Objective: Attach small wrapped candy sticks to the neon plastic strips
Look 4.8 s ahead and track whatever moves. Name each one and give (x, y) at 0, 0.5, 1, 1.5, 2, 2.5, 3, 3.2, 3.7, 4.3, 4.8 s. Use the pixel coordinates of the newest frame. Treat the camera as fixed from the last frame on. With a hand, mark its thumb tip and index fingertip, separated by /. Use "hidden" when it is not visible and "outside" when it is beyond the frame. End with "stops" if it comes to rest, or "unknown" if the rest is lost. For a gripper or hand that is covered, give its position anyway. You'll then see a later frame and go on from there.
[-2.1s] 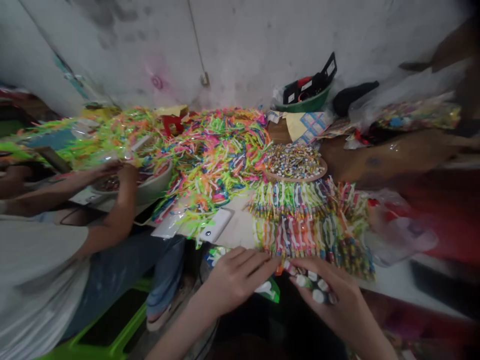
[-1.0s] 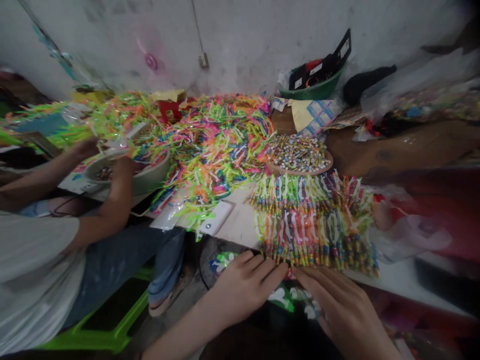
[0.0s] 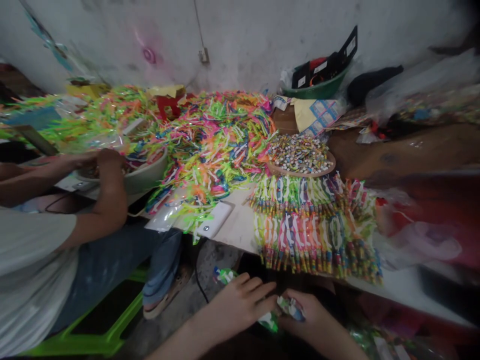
handful of wrapped candy sticks: (293, 308) (272, 252) (272, 247) (284, 274) (283, 283) (282, 285) (282, 294) (294, 293) (291, 262) (291, 254) (290, 272)
small bunch of neon strips: (246, 300) (236, 308) (250, 326) (237, 279) (239, 281) (242, 281) (246, 280) (247, 282) (247, 282) (250, 283) (245, 267)
left hand: (268, 305)/(275, 300) (246, 293)/(257, 289) (264, 319)/(270, 317) (261, 285)/(266, 272) (265, 287)/(268, 273) (262, 281)/(270, 271) (264, 282)/(273, 276) (261, 288)/(274, 281) (257, 284)/(257, 270) (263, 284)/(267, 279) (271, 281)/(275, 267)
right hand: (280, 319)/(282, 317) (273, 251)/(273, 244) (268, 247)/(271, 240) (280, 274)/(272, 263) (295, 276)/(279, 266) (294, 274)/(281, 273) (287, 285)/(279, 280) (278, 303)/(283, 302) (288, 259)/(290, 256) (286, 252)/(288, 245) (279, 276)/(276, 267)

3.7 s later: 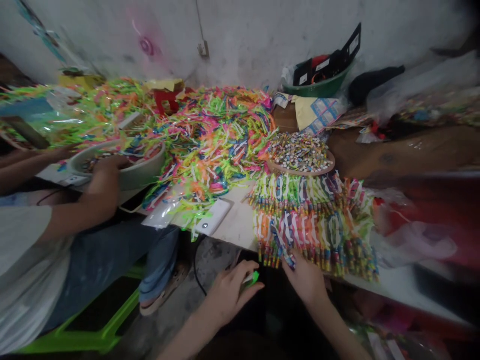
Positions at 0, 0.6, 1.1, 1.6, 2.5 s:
handful of wrapped candy sticks: (290, 260) (290, 252) (290, 271) (285, 270) (283, 284)
small bunch of neon strips: (247, 280) (250, 282) (245, 266) (251, 273) (253, 283)
left hand: (258, 283)/(258, 269) (262, 282)/(267, 277) (271, 279)/(276, 266) (279, 283)/(278, 266) (278, 290)/(276, 286)
right hand: (288, 258)/(289, 254) (285, 250)/(288, 244) (279, 274)/(276, 265) (292, 267)/(282, 257) (292, 280)/(282, 274)

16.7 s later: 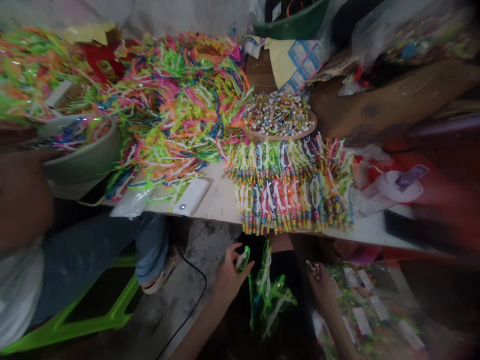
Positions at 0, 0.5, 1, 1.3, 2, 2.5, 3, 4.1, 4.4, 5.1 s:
handful of wrapped candy sticks: (314, 270) (289, 254) (281, 248) (279, 250) (275, 260) (283, 258) (295, 267) (310, 262) (298, 263) (289, 271)
green and white plastic strip: (242, 260) (248, 255) (232, 246) (237, 248) (236, 246) (258, 240) (255, 216) hidden hidden hidden
loose bundle of green and blue strips: (270, 296) (270, 296) (270, 296) (270, 296) (270, 296) (270, 296) (270, 296) (270, 296) (272, 299) (271, 315)
left hand: (249, 260)/(241, 247) (257, 260)/(261, 247) (255, 249)/(262, 239) (260, 252)/(261, 244) (261, 251)/(266, 242) (266, 245)/(272, 238) (268, 218)/(273, 218) (270, 265)/(261, 246) (271, 262)/(268, 242) (268, 264)/(267, 247)
right hand: (307, 268)/(309, 271) (274, 254)/(275, 250) (274, 244)/(268, 237) (275, 244)/(268, 237) (277, 253)/(262, 245) (280, 256)/(272, 245) (284, 264)/(282, 256) (302, 251)/(304, 262) (290, 259)/(293, 259) (279, 269)/(281, 268)

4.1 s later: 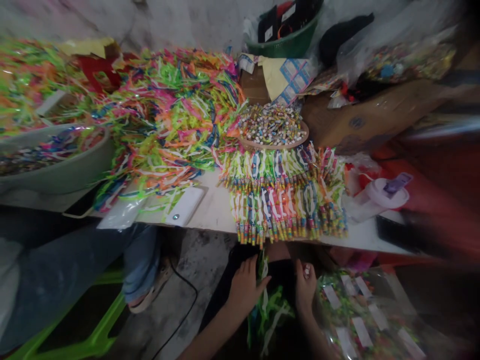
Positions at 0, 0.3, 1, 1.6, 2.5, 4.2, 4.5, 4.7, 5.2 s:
handful of wrapped candy sticks: (307, 271) (295, 273) (286, 281) (277, 295) (284, 289) (277, 316) (276, 310) (279, 303) (279, 303)
loose bundle of green and blue strips: (269, 310) (269, 312) (267, 328) (262, 331) (266, 338) (261, 356) (254, 357) (261, 354) (263, 342)
left hand: (267, 275)/(257, 256) (268, 273)/(265, 252) (264, 275)/(264, 257) (254, 271)/(253, 260) (265, 282)/(264, 277) (270, 338)/(252, 339) (249, 300)/(246, 306) (264, 309)/(262, 301) (265, 317)/(262, 313)
right hand: (299, 260)/(301, 271) (287, 269)/(290, 269) (276, 280)/(278, 278) (271, 301)/(277, 305) (274, 296)/(272, 287) (264, 322)/(269, 325) (265, 316)/(271, 321) (267, 310)/(269, 313) (270, 310)/(276, 315)

